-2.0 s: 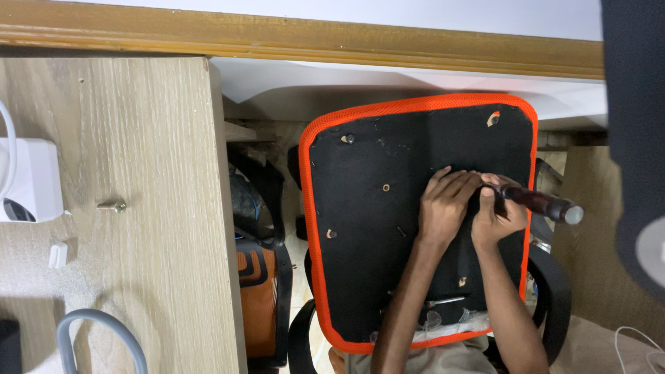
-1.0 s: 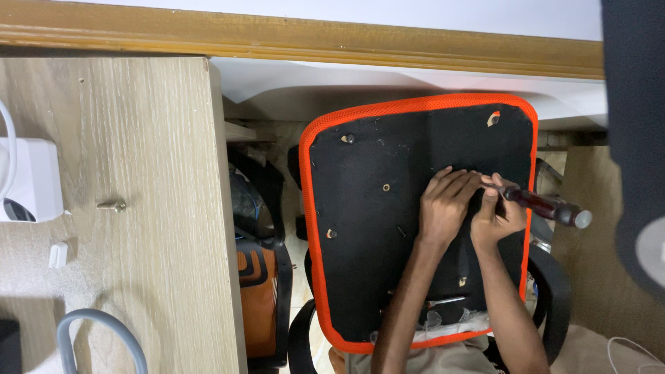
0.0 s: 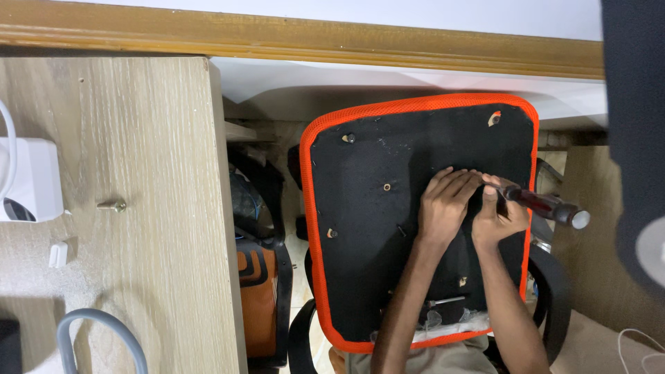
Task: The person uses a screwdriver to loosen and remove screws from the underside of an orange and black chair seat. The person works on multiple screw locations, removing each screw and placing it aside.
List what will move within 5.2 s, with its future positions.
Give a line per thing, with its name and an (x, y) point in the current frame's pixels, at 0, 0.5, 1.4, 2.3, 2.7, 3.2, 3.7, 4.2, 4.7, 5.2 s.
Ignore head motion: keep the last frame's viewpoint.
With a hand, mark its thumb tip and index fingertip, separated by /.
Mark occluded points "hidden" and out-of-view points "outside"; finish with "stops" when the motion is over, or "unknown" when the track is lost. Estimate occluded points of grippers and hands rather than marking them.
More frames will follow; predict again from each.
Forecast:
screwdriver with dark red handle: (531, 201) (527, 204) (519, 204) (511, 205) (506, 205) (503, 208) (517, 209) (522, 208) (516, 206) (514, 209)
right hand: (488, 184)/(491, 177) (488, 183)/(494, 184) (479, 182)/(488, 182) (482, 186)/(485, 183) (473, 183)/(480, 182) (471, 185)/(477, 181) (476, 185)/(482, 181) (482, 186)/(483, 177) stops

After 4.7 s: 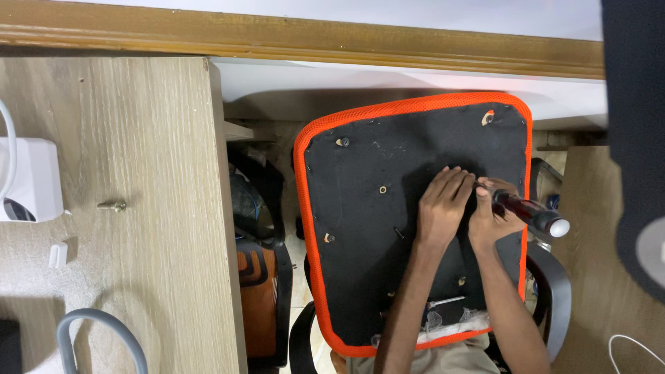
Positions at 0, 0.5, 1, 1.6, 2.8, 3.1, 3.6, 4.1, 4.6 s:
screwdriver with dark red handle: (516, 206) (514, 209) (521, 208) (512, 206) (533, 203) (525, 206) (526, 204) (523, 204) (518, 204)

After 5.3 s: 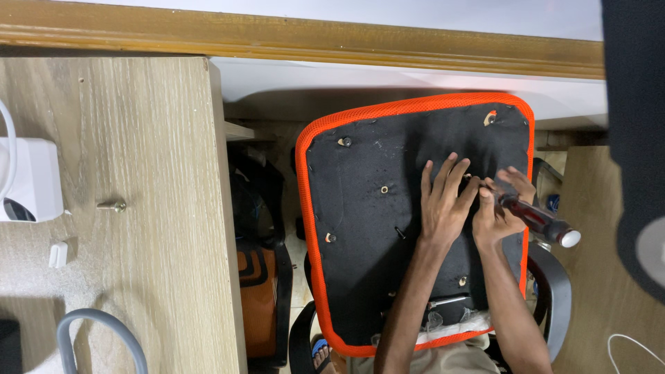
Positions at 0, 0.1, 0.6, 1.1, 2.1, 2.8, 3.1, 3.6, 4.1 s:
screwdriver with dark red handle: (524, 211) (525, 210) (542, 208) (533, 205) (524, 211) (523, 204) (515, 206) (523, 208) (514, 216)
right hand: (480, 187)/(488, 180) (483, 186)/(487, 181) (495, 187)/(499, 177) (489, 185)/(493, 182) (478, 188)/(487, 181) (483, 186)/(491, 178) (481, 184)/(489, 185) (487, 187)/(488, 183) (480, 191)/(492, 191)

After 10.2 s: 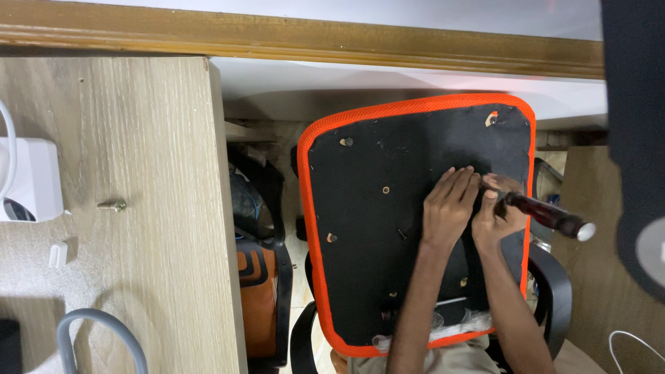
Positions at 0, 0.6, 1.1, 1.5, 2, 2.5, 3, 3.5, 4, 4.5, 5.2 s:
screwdriver with dark red handle: (531, 207) (534, 202) (538, 207) (526, 206) (522, 212) (518, 208) (525, 211) (528, 208) (530, 211) (541, 199) (530, 211)
right hand: (489, 186)/(489, 181) (488, 182)/(490, 183) (491, 183)/(492, 184) (482, 183)/(486, 182) (487, 183)/(486, 185) (483, 184)/(483, 183) (488, 181)/(488, 188) (487, 188)/(487, 184) (489, 185)/(490, 188) (522, 208)/(551, 189) (527, 216)/(531, 218)

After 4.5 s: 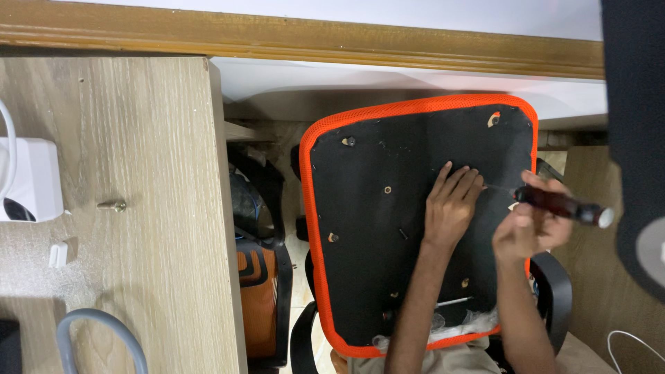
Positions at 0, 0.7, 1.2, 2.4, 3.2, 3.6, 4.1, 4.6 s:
screwdriver with dark red handle: (542, 199) (531, 212) (526, 212) (528, 213) (532, 211) (534, 211) (531, 208) (535, 213)
right hand: (523, 209)/(552, 189) (527, 217)/(532, 219) (532, 212)/(553, 218) (541, 210)/(544, 220) (529, 208)/(536, 208) (538, 204)/(544, 213) (535, 209)/(553, 210) (561, 202)/(558, 213)

